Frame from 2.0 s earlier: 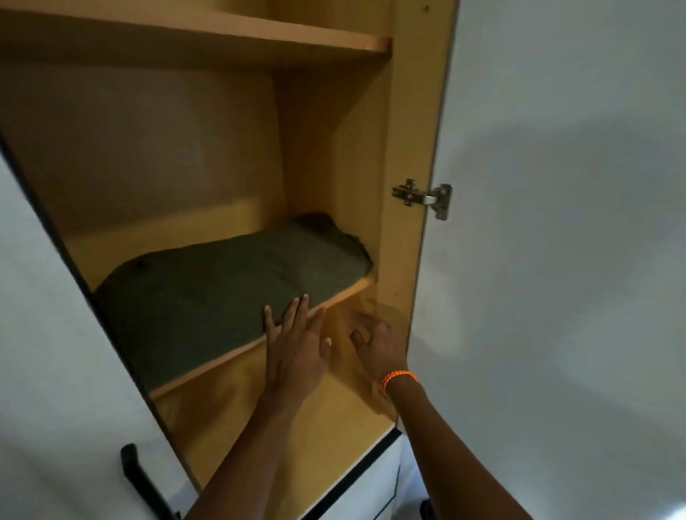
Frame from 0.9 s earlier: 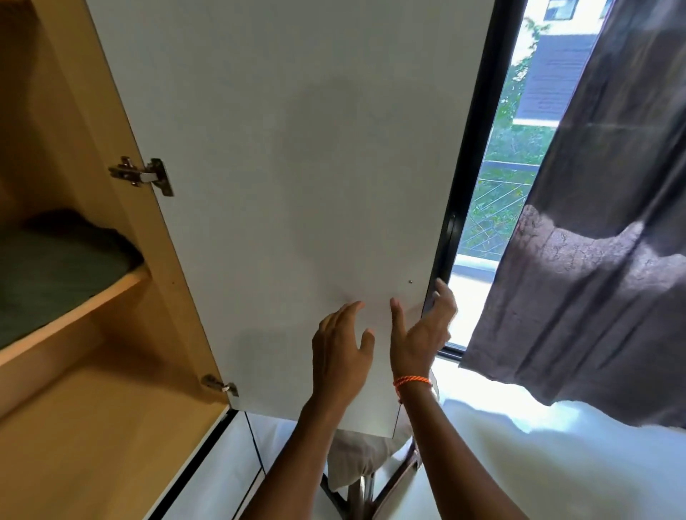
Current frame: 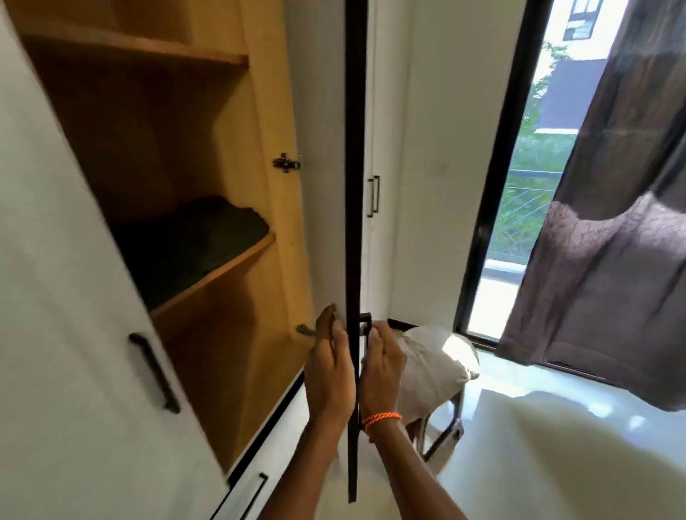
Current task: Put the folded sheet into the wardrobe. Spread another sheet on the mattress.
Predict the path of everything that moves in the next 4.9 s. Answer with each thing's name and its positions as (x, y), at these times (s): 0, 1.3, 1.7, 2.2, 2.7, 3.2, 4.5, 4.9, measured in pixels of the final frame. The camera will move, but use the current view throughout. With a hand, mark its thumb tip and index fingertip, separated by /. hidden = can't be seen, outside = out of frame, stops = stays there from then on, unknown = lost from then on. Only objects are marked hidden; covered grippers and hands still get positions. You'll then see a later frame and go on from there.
white wardrobe door with black handle: (334, 204) (226, 198) (231, 233) (231, 233) (231, 233) hidden hidden hidden
taupe bed sheet: (432, 367) (432, 367) (432, 367) (432, 367) (432, 367) (420, 353) (453, 360) (468, 397)
left hand: (340, 322)/(349, 313) (179, 346)/(182, 341) (213, 345)/(201, 344) (366, 328)/(369, 333) (416, 335)/(423, 338) (404, 334)/(401, 335) (451, 339)/(451, 347) (494, 422)/(492, 433)
right hand: (378, 330)/(362, 339) (184, 340)/(191, 338) (235, 338)/(236, 338) (374, 331)/(369, 336) (434, 332)/(427, 338) (437, 351)/(436, 349) (471, 372)/(470, 374) (504, 401)/(522, 422)

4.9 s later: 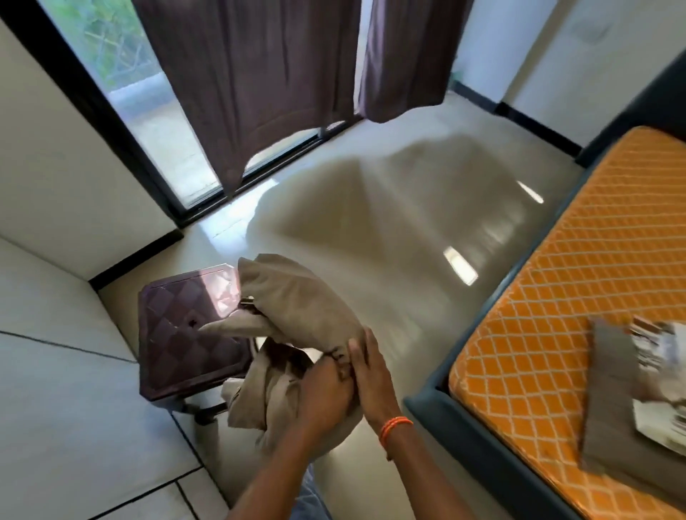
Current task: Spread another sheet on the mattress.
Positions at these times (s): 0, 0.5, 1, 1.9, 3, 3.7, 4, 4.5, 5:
taupe bed sheet: (300, 348) (571, 454) outside outside outside outside outside outside outside
left hand: (358, 364)/(360, 368) outside outside outside unknown
right hand: (351, 337)/(365, 320) outside/(679, 494) outside outside unknown

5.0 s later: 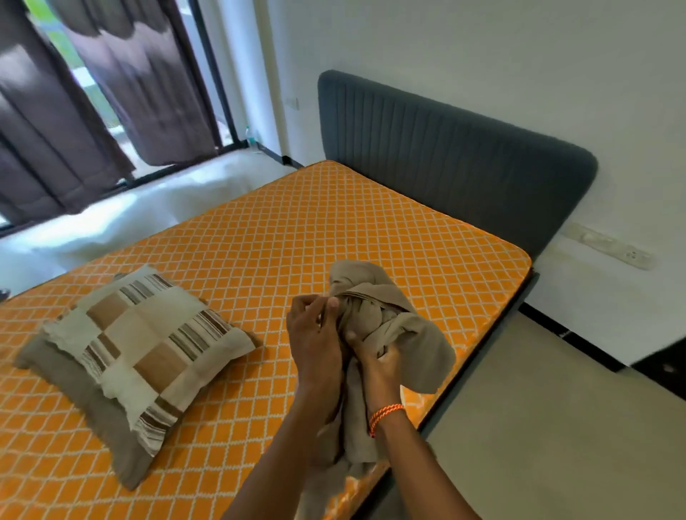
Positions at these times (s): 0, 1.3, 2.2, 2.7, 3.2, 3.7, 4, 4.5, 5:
taupe bed sheet: (370, 348) (384, 324) (345, 343) (346, 322) (357, 344) (353, 352) (357, 341) (354, 345) (352, 350)
left hand: (333, 296)/(342, 305) (355, 267)/(363, 254) (311, 280)/(300, 264) (271, 272)/(255, 263) (321, 259)/(311, 251) (332, 274)/(328, 259) (344, 300)/(344, 313) (342, 298)/(336, 290) (314, 267)/(319, 281)
right hand: (349, 337)/(365, 322) (360, 269)/(361, 257) (323, 280)/(325, 279) (402, 237)/(398, 240) (318, 284)/(331, 241) (347, 263)/(331, 260) (363, 232)/(350, 237) (351, 244)/(340, 244) (316, 302)/(314, 272)

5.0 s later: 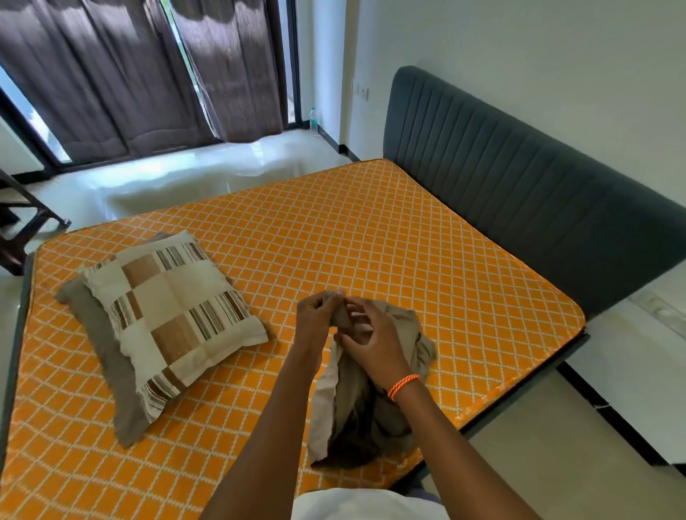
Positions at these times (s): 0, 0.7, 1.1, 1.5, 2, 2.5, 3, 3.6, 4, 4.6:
taupe bed sheet: (364, 397) (368, 403) (375, 377) (381, 348) (398, 306) (396, 295) (408, 312) (406, 339) (412, 349) (412, 346)
left hand: (343, 292)/(346, 308) (362, 310)/(369, 306) (322, 264)/(329, 265) (290, 217)/(303, 221) (289, 144)/(302, 139) (220, 35)/(241, 39) (310, 100)/(302, 107) (336, 203)/(347, 197) (403, 213)/(403, 217) (387, 210)/(382, 218)
right hand: (337, 333)/(342, 300) (378, 300)/(364, 311) (427, 274)/(417, 297) (470, 250)/(457, 246) (477, 161)/(478, 150) (598, 70)/(591, 66) (544, 135)/(519, 137) (448, 168)/(432, 163) (417, 173)/(398, 179) (408, 184)/(389, 178)

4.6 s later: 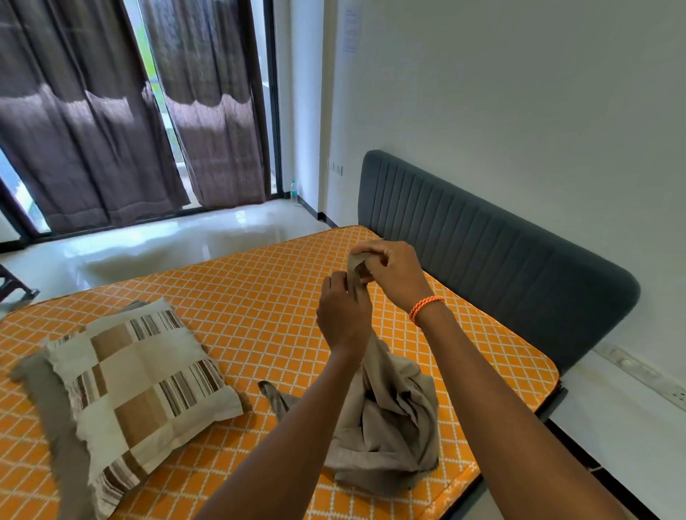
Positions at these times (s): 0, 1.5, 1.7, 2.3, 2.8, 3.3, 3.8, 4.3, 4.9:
taupe bed sheet: (384, 407) (369, 367) (365, 353) (324, 316) (326, 306) (312, 310) (267, 305) (309, 308) (290, 302)
left hand: (355, 278)/(351, 285) (348, 243)/(338, 266) (307, 276)/(316, 279) (280, 173)/(288, 180) (267, 229)/(279, 225) (169, 193)/(187, 204) (267, 149)/(246, 171) (190, 306)/(202, 309) (268, 143)/(279, 129)
right hand: (371, 256)/(354, 252) (368, 222)/(361, 228) (371, 206)/(358, 203) (334, 198)/(330, 173) (353, 148)/(340, 157) (378, 154)/(357, 154) (278, 150)/(285, 186) (395, 113)/(377, 131) (312, 152)/(296, 169)

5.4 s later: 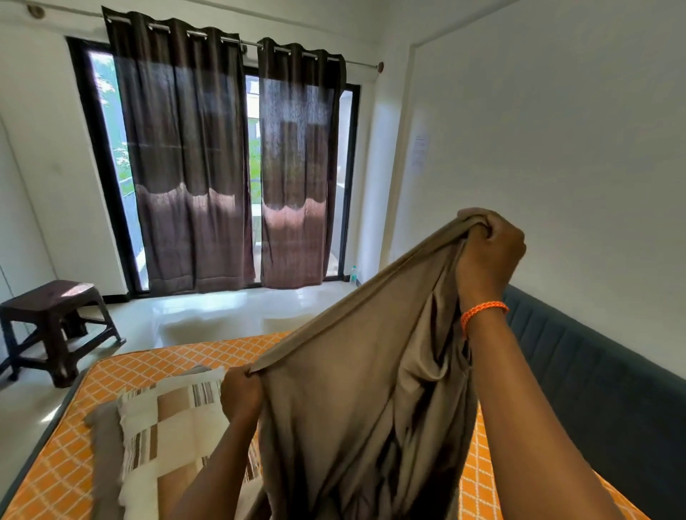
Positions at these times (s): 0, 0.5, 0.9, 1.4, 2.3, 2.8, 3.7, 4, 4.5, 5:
taupe bed sheet: (370, 397) (350, 402) (367, 403) (390, 436) outside (627, 492) (568, 463) (553, 452) (531, 423) (521, 386)
left hand: (253, 378)/(266, 383) (334, 215)/(337, 234) (341, 269)/(346, 277) (342, 269)/(351, 278) (465, 352)/(466, 350) (555, 298)/(557, 285) (527, 343)/(533, 345) (559, 366)/(557, 367) (538, 406)/(498, 391) (500, 403)/(482, 383)
right hand: (489, 233)/(461, 217) (370, 276)/(360, 279) (419, 254)/(414, 274) (437, 324)/(447, 319) (631, 460)/(610, 462) outside (621, 450)/(613, 446) (540, 400)/(539, 380) (524, 317)/(519, 323) (544, 301)/(529, 299)

